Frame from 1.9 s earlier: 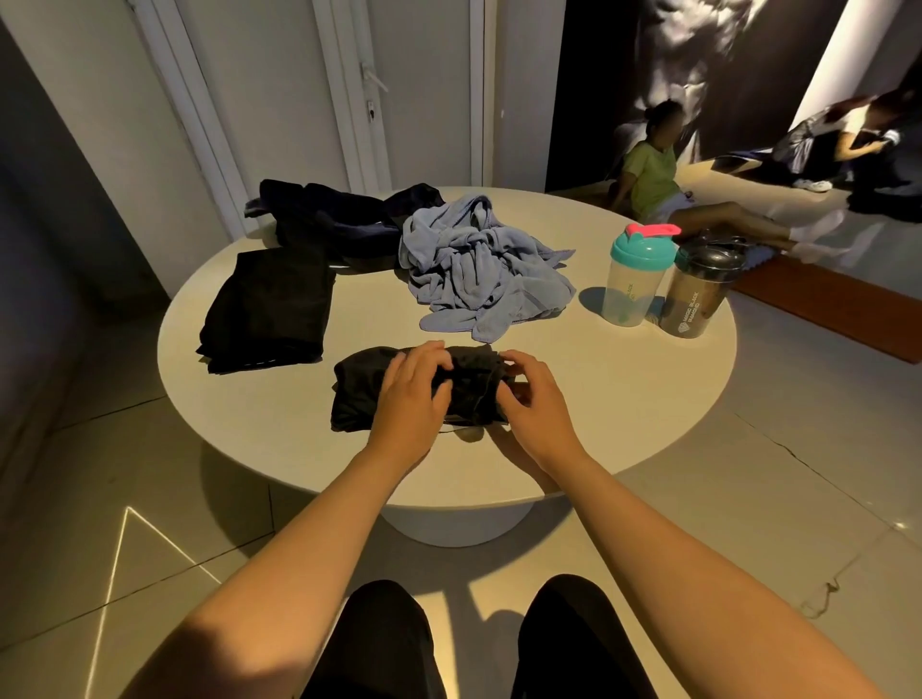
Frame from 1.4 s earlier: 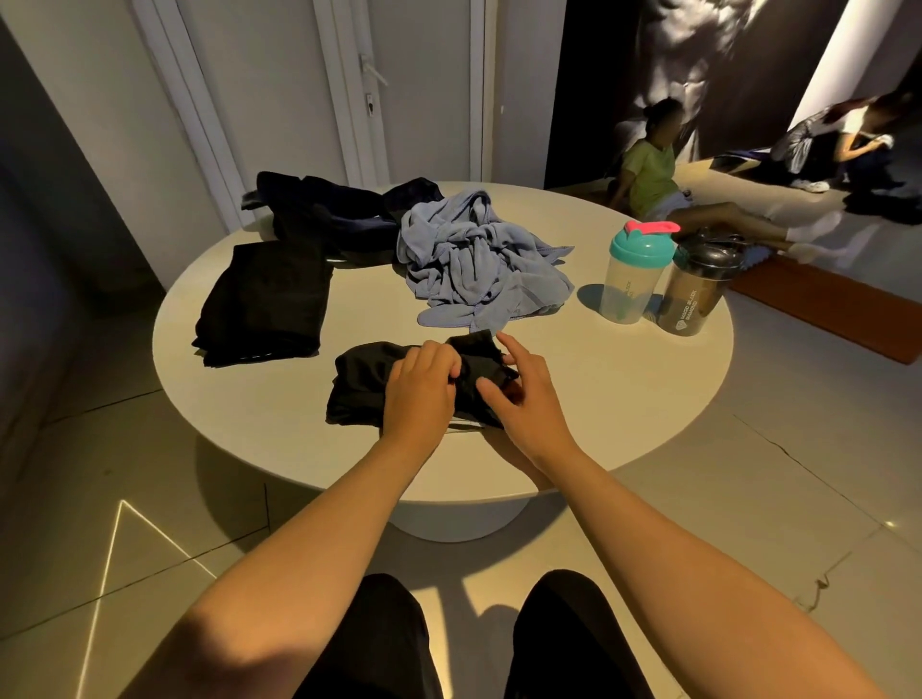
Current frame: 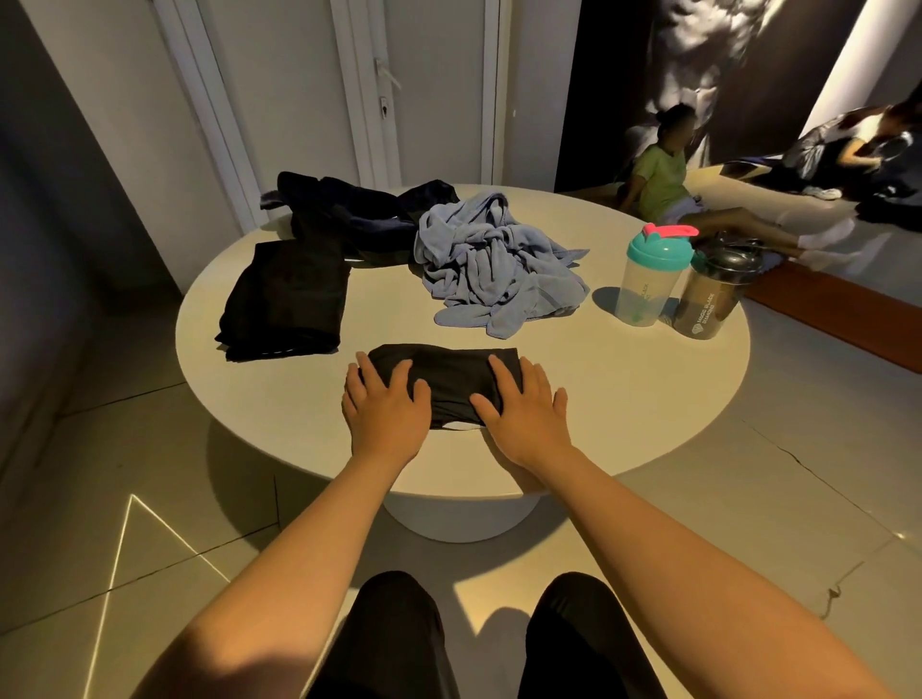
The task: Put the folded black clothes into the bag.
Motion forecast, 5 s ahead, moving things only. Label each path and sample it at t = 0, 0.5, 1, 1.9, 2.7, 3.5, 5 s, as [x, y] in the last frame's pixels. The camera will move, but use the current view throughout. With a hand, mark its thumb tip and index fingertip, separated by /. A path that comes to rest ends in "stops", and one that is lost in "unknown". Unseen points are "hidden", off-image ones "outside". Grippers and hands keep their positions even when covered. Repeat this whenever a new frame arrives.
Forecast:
black folded garment: [439, 385] [449, 387] [433, 382] [292, 206] [272, 190] [339, 206] [330, 216]
navy duffel bag with white label: [357, 218] [357, 218] [357, 218] [357, 218] [357, 218] [363, 208] [341, 205]
left hand: [416, 381]/[405, 359] [428, 376]/[416, 347] [384, 339]/[387, 321] [280, 159]/[276, 142] [286, 149]/[305, 143] [348, 212]/[378, 213] [348, 180]/[360, 187]
right hand: [479, 393]/[495, 358] [436, 334]/[438, 321] [419, 334]/[424, 321] [314, 168]/[332, 152] [281, 166]/[326, 157] [356, 191]/[389, 196] [341, 208]/[367, 213]

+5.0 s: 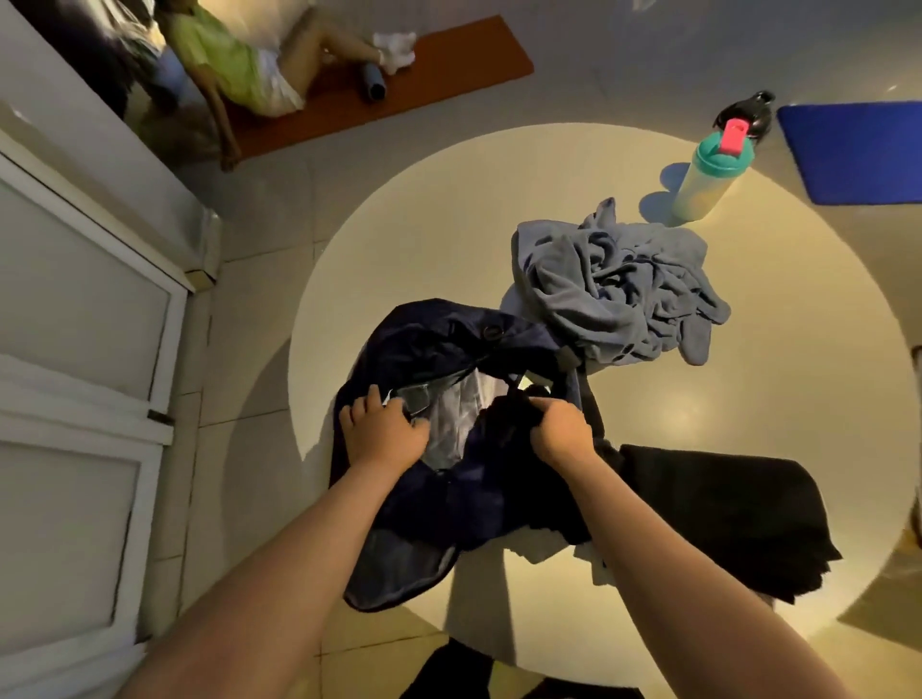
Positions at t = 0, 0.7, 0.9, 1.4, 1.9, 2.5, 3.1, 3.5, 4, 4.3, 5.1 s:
black folded garment: [526, 454] [450, 407] [442, 379] [450, 377] [436, 383] [441, 382] [452, 377] [447, 376] [441, 370] [443, 371] [442, 386]
black folded garment: [728, 519] [728, 519] [728, 519] [728, 519] [728, 519] [728, 519] [728, 519] [728, 519] [728, 519] [728, 519] [709, 516]
navy duffel bag with white label: [454, 440] [440, 441] [442, 438] [440, 440] [440, 440] [442, 443] [445, 435] [443, 438] stops
left hand: [416, 418]/[404, 406] [397, 403]/[382, 373] [398, 387]/[384, 364] [396, 409]/[386, 367] [391, 413]/[380, 366] [420, 402]/[428, 359] [468, 425]/[478, 373] [442, 440]/[468, 386] [462, 420]/[474, 386] [463, 420]/[466, 379] [671, 498]/[628, 450]
right hand: [541, 431]/[523, 401] [473, 400]/[490, 369] [479, 361]/[515, 359] [417, 420]/[418, 376] [440, 389]/[444, 365] [483, 403]/[487, 384] [493, 432]/[487, 399] [505, 428]/[509, 408] [519, 427]/[518, 395] [496, 437]/[495, 398] [711, 513]/[723, 478]

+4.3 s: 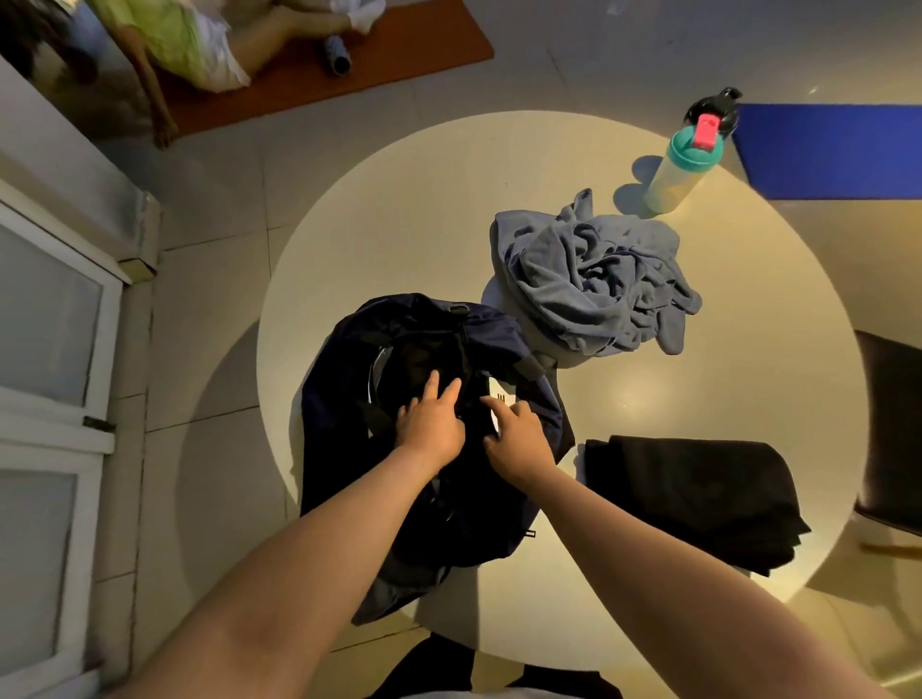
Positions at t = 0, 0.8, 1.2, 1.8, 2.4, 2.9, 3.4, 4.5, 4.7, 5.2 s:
black folded garment: [696, 497] [692, 499] [696, 501] [672, 506] [497, 481] [455, 490] [434, 488] [433, 477] [426, 471] [412, 462]
left hand: [454, 419]/[454, 375] [661, 486]/[617, 441] [654, 487]/[622, 459] [634, 500]/[628, 479] [454, 424]/[442, 400] [405, 482]/[393, 440] [376, 474]/[387, 455] [428, 503]/[427, 452] [423, 500]/[418, 452] [413, 469]/[413, 437]
right hand: [488, 434]/[485, 394] [699, 498]/[707, 464] [688, 522]/[688, 480] [702, 528]/[703, 490] [488, 494]/[487, 438] [460, 474]/[445, 439] [441, 450]/[431, 419] [452, 513]/[474, 462] [457, 494]/[474, 468] [454, 485]/[440, 470]

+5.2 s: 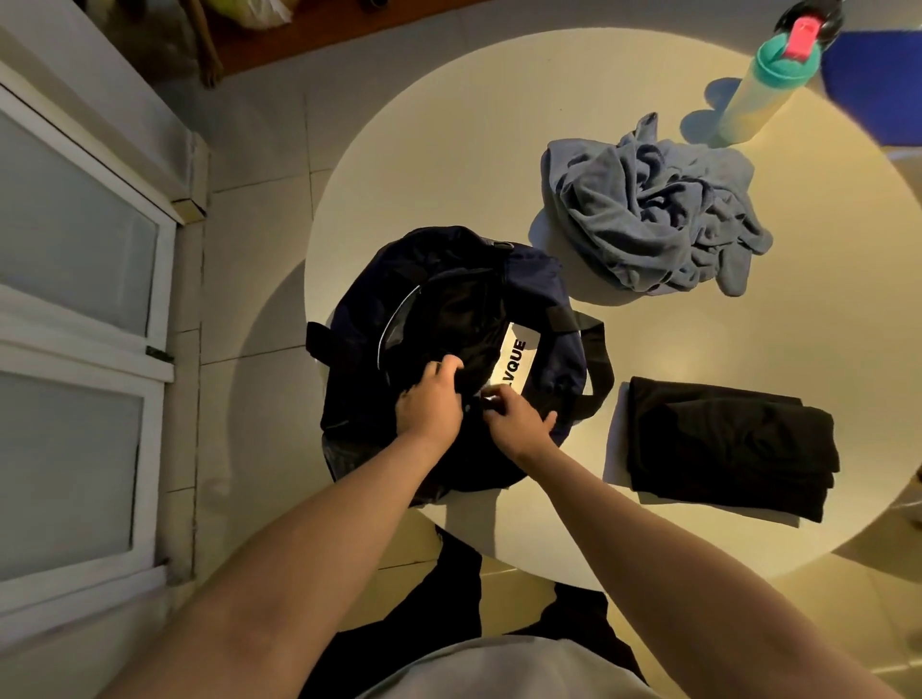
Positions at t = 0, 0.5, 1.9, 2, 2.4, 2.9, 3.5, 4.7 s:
black folded garment: [454, 386] [441, 376] [484, 360] [482, 360] [483, 353] [483, 353] [483, 353] hidden
black folded garment: [732, 448] [732, 448] [732, 448] [732, 448] [732, 448] [698, 433] [692, 433] [524, 383]
navy duffel bag with white label: [451, 360] [452, 360] [470, 371] [469, 372] [469, 369] [460, 378] stops
left hand: [456, 391]/[456, 361] [458, 397]/[452, 375] [510, 400]/[496, 415] [512, 389]/[502, 409] [530, 400]/[532, 368] [696, 447]/[662, 390] [709, 433]/[686, 409] [436, 352]/[446, 306]
right hand: [495, 410]/[481, 396] [484, 430]/[476, 399] [558, 405]/[553, 388] [551, 408]/[550, 389] [574, 419]/[573, 396] [730, 462]/[736, 435] [749, 454]/[744, 433] [491, 379]/[500, 334]

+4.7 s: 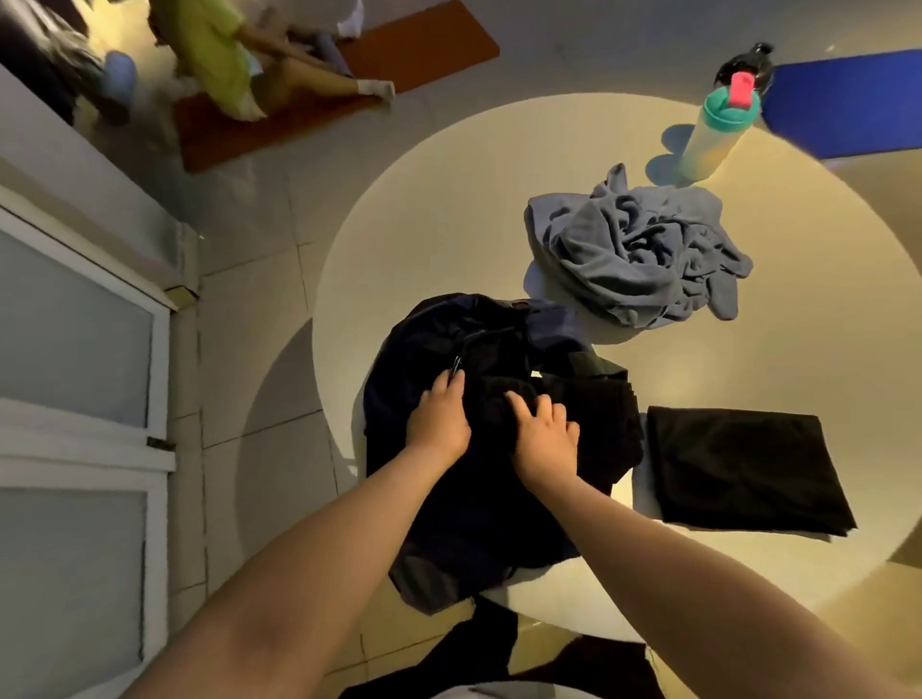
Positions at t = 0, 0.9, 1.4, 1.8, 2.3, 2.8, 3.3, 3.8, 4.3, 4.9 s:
black folded garment: [540, 429] [488, 415] [495, 410] [492, 406] [468, 404] [471, 402] [488, 392] [481, 389] [477, 404] [477, 404]
left hand: [455, 415]/[459, 368] [436, 411]/[448, 358] [500, 423]/[495, 373] [498, 408]/[496, 364] [465, 399]/[471, 385] [470, 394]/[479, 380] [545, 412]/[548, 389] [519, 396]/[501, 376] [538, 406]/[536, 382] [700, 479]/[682, 445]
right hand: [513, 434]/[515, 388] [475, 420]/[451, 370] [528, 410]/[506, 369] [531, 395]/[527, 378] [506, 430]/[515, 406] [538, 425]/[542, 419] [559, 418]/[551, 382] [558, 410]/[552, 377] [576, 427]/[566, 436] [737, 495]/[724, 467]

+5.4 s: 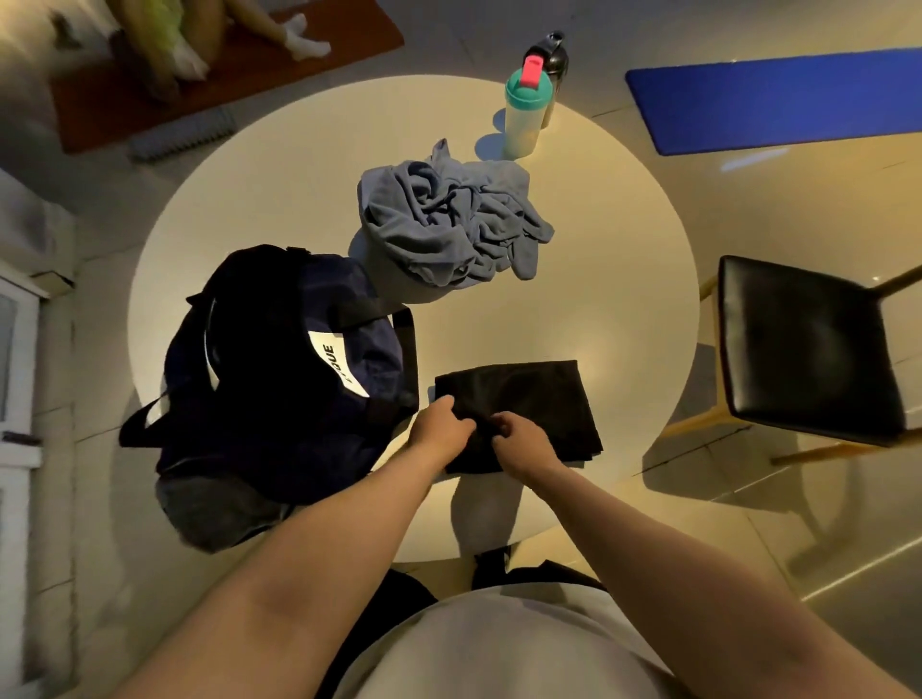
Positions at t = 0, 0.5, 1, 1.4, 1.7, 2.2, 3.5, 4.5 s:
black folded garment: [516, 412] [512, 423] [392, 392] [326, 412] [336, 423] [295, 413] [290, 397] [260, 383]
navy duffel bag with white label: [278, 386] [278, 386] [278, 386] [278, 386] [278, 386] [278, 386] [257, 382] [281, 385]
left hand: [468, 424]/[458, 419] [471, 399]/[457, 407] [362, 369]/[365, 355] [249, 371]/[257, 356] [256, 410]/[254, 404] [199, 423]/[218, 403] [311, 434]/[295, 373] [242, 418]/[246, 377]
right hand: [495, 436]/[492, 414] [506, 446]/[512, 416] [394, 401]/[401, 363] [269, 415]/[276, 353] [281, 412]/[291, 372] [239, 395]/[252, 364] [289, 395]/[281, 386] [315, 429]/[307, 422]

